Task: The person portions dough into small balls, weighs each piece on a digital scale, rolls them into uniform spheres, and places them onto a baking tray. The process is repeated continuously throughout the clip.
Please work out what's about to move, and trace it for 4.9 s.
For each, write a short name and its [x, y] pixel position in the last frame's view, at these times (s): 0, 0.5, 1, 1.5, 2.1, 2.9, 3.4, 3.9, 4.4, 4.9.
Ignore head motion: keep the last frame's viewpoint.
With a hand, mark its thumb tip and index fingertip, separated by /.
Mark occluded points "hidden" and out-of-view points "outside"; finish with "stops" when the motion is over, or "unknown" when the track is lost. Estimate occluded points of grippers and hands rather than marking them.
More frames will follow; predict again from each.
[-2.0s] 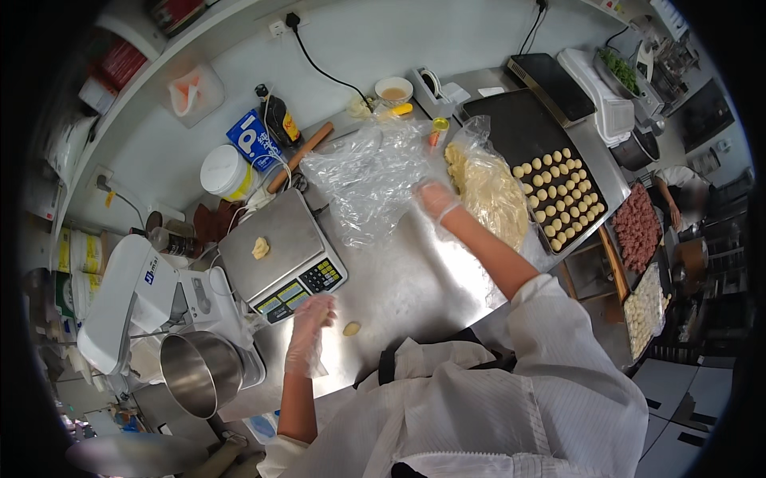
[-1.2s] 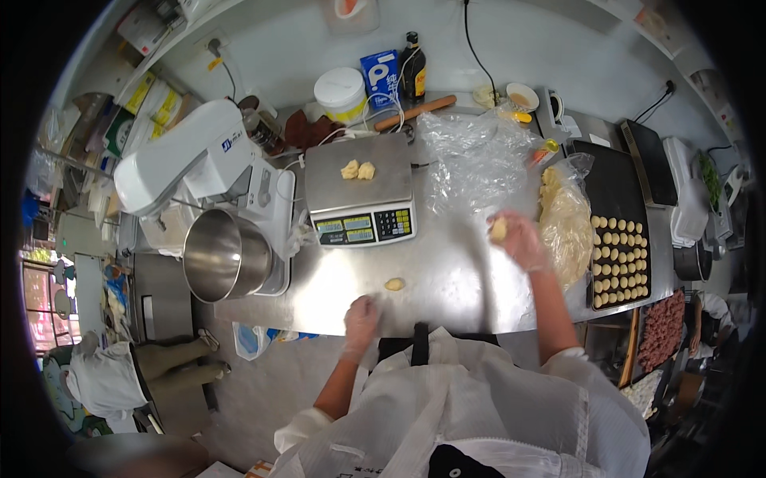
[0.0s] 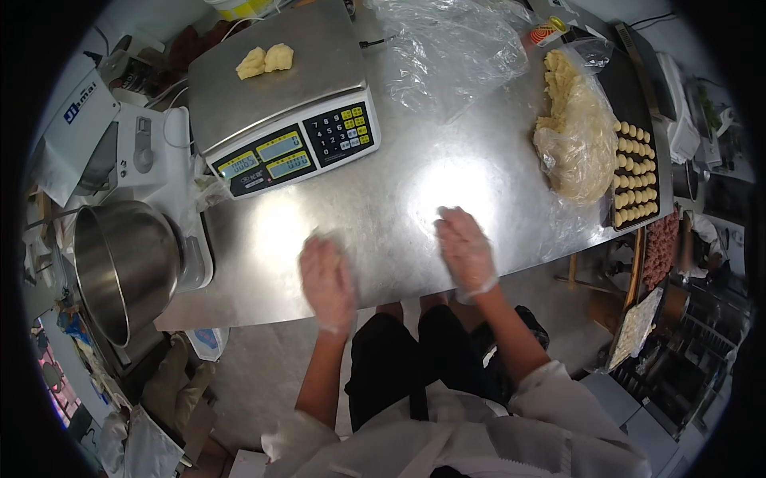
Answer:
small dough ball: [329, 246] [320, 258] [346, 244] stops
small dough ball: [279, 57] [279, 57] [279, 57] [279, 57] [279, 57] [279, 57] [279, 57] [290, 50] [301, 44] [391, 121]
small dough ball: hidden [466, 224] [442, 220] [442, 220] [442, 220] [460, 234] [398, 192] [305, 138] [208, 90] [208, 90]
left hand: [342, 253]/[328, 235] [335, 258]/[314, 236] [295, 268]/[284, 249] [294, 258]/[284, 242] [301, 256]/[288, 243] [302, 252]/[288, 242] [303, 252]/[290, 240] [310, 253]/[293, 240] stops
right hand: [445, 230]/[442, 212] [465, 215]/[462, 197] [532, 210]/[529, 203] [535, 116]/[537, 114] [489, 136]/[486, 131] [464, 220]/[464, 205] [435, 221]/[438, 203] [225, 72]/[227, 51] [295, 54]/[297, 29] [491, 199]/[481, 202]

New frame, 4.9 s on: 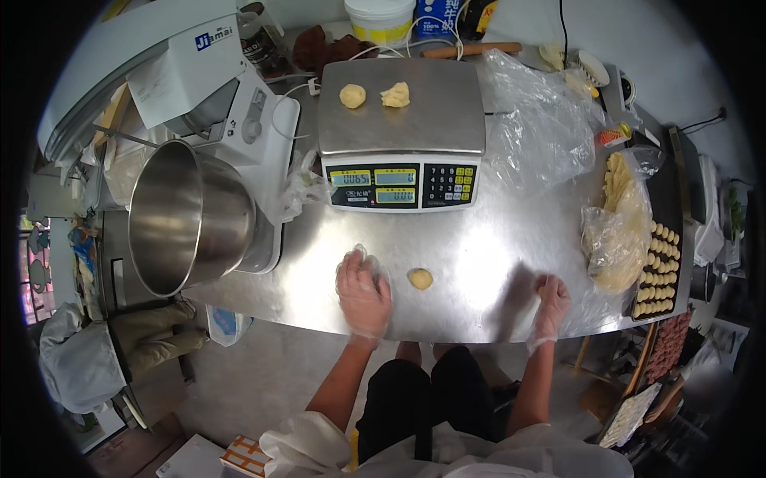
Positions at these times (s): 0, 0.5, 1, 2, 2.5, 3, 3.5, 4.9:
small dough ball: [420, 278] [420, 278] [420, 278] [412, 298] [407, 307] [420, 298] [434, 277] hidden
small dough ball: [492, 186] [521, 263] hidden hidden [521, 294] [523, 291] [520, 285] hidden
left hand: [380, 277]/[369, 261] [375, 275]/[368, 259] [376, 270]/[369, 256] [435, 296]/[425, 276] [409, 310]/[390, 287] [424, 296]/[406, 269] [438, 276]/[423, 251] [393, 260]/[385, 244]
right hand: [545, 273]/[535, 274] [517, 265]/[520, 250] [502, 232]/[502, 220] [497, 279]/[493, 273] [518, 285]/[522, 276] [528, 276]/[527, 265] [521, 264]/[522, 252] [543, 270]/[548, 261]

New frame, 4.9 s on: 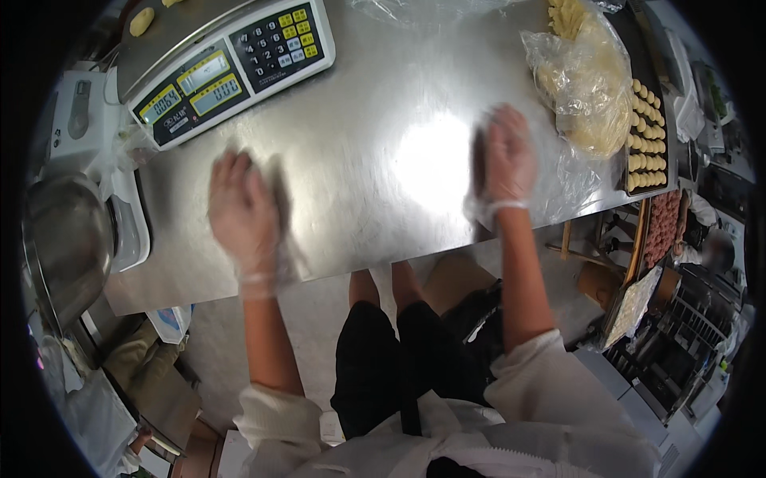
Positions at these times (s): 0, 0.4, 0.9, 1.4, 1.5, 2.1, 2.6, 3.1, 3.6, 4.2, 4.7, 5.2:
small dough ball: hidden hidden hidden hidden hidden hidden hidden hidden hidden [280, 199] [272, 232] [577, 191]
small dough ball: hidden [513, 170] hidden hidden hidden hidden hidden hidden hidden [460, 177] [611, 184] [662, 121]
left hand: [256, 183]/[245, 167] [217, 199]/[208, 184] [234, 193]/[228, 180] [223, 193]/[217, 173] [243, 181]/[238, 159] [258, 197]/[254, 171] [284, 182]/[276, 156] [297, 184]/[281, 152] [295, 187]/[278, 154] [286, 218]/[269, 181] [261, 210]/[281, 205] [581, 152]/[584, 176]
right hand: [488, 136]/[493, 122] [509, 142]/[507, 132] [490, 147]/[492, 141] [496, 138]/[492, 133] [459, 138]/[458, 129] [441, 162]/[442, 147] [443, 153]/[442, 139] [437, 153]/[434, 137] [429, 147]/[426, 137] [454, 190]/[470, 164] [605, 170]/[592, 157] [655, 119]/[653, 119]

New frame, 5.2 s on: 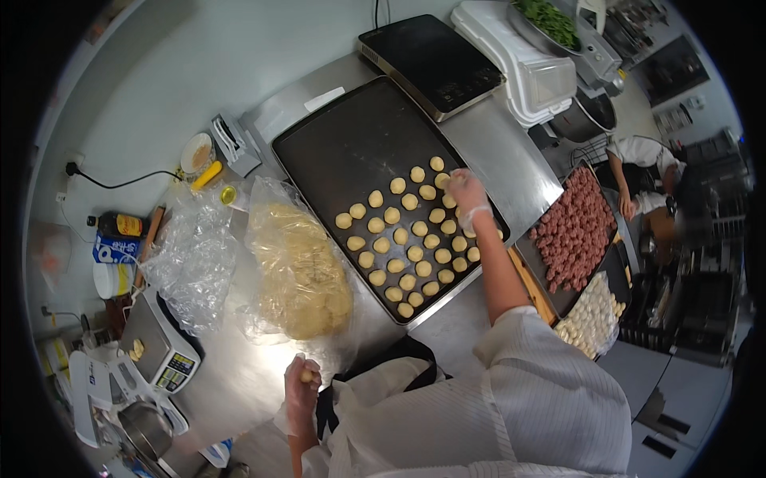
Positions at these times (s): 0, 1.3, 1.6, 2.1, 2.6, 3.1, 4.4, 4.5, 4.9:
small dough ball: [308, 375] [362, 289] [374, 231] [331, 211] stops
small dough ball: [452, 179] [449, 162] stops
left hand: [294, 356]/[305, 367] [355, 277]/[360, 275] [352, 279]/[351, 273] [319, 322]/[328, 319] [314, 339]/[324, 334] [256, 393]/[268, 387] [197, 400]/[211, 398] [188, 397]/[201, 395] [141, 346]/[135, 342]
right hand: [448, 182]/[451, 178] [403, 232]/[398, 235] [365, 234]/[362, 233] [364, 164]/[360, 163] [344, 231]/[343, 202] [362, 228]/[355, 205] [166, 379]/[155, 367] [161, 372]/[150, 360] [145, 342]/[149, 340]

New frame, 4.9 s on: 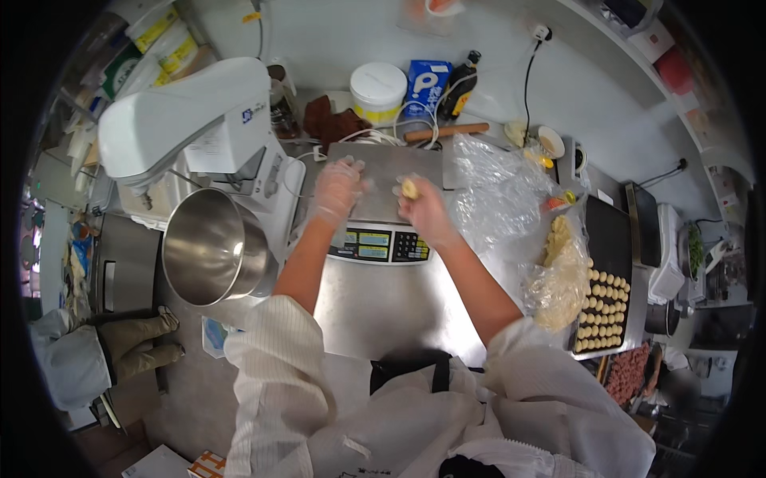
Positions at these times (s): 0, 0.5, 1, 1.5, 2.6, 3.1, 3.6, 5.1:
small dough ball: [409, 189] hidden hidden hidden [482, 323] [478, 320] hidden hidden
small dough ball: [351, 174] hidden hidden hidden [374, 325] hidden hidden hidden
left hand: [362, 178]/[354, 167] [368, 304]/[368, 297] [382, 305]/[375, 288] [395, 302]/[393, 286] [380, 324]/[377, 308] [388, 314]/[383, 299] [402, 319]/[398, 301] [424, 321]/[425, 309]
right hand: [409, 188]/[401, 189] [510, 316]/[509, 313] [482, 304]/[490, 291] [471, 296]/[474, 285] [482, 319]/[480, 308] [476, 310]/[476, 304] [455, 315]/[456, 308] [443, 324]/[444, 317]

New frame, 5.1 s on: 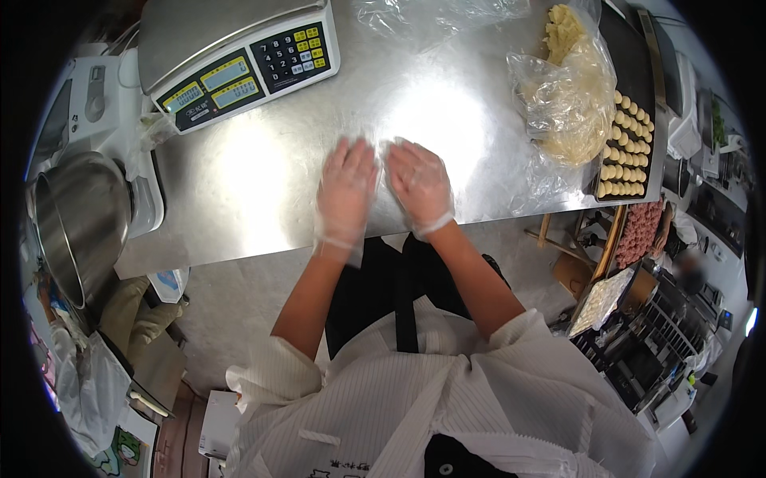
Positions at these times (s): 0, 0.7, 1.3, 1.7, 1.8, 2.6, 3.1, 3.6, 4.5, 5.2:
small dough ball: hidden hidden hidden hidden hidden hidden [610, 173] [622, 79] stops
small dough ball: hidden hidden hidden hidden hidden hidden [370, 199] [526, 170] [629, 85] [629, 85]
left hand: [366, 167]/[363, 148] [363, 200]/[360, 178] [364, 197]/[360, 170] [351, 159]/[345, 130] [379, 158]/[376, 134] [344, 193]/[350, 177] [376, 178]/[394, 192] [564, 150]/[566, 156] [659, 162]/[641, 124] [641, 86]/[631, 92]
right hand: [397, 167]/[395, 155] [412, 183]/[405, 173] [403, 181]/[399, 166] [435, 135]/[433, 128] [400, 148]/[398, 136] [412, 175]/[407, 164] [614, 156]/[606, 152] [620, 78]/[620, 64] [647, 89]/[646, 79] [649, 170]/[633, 176]

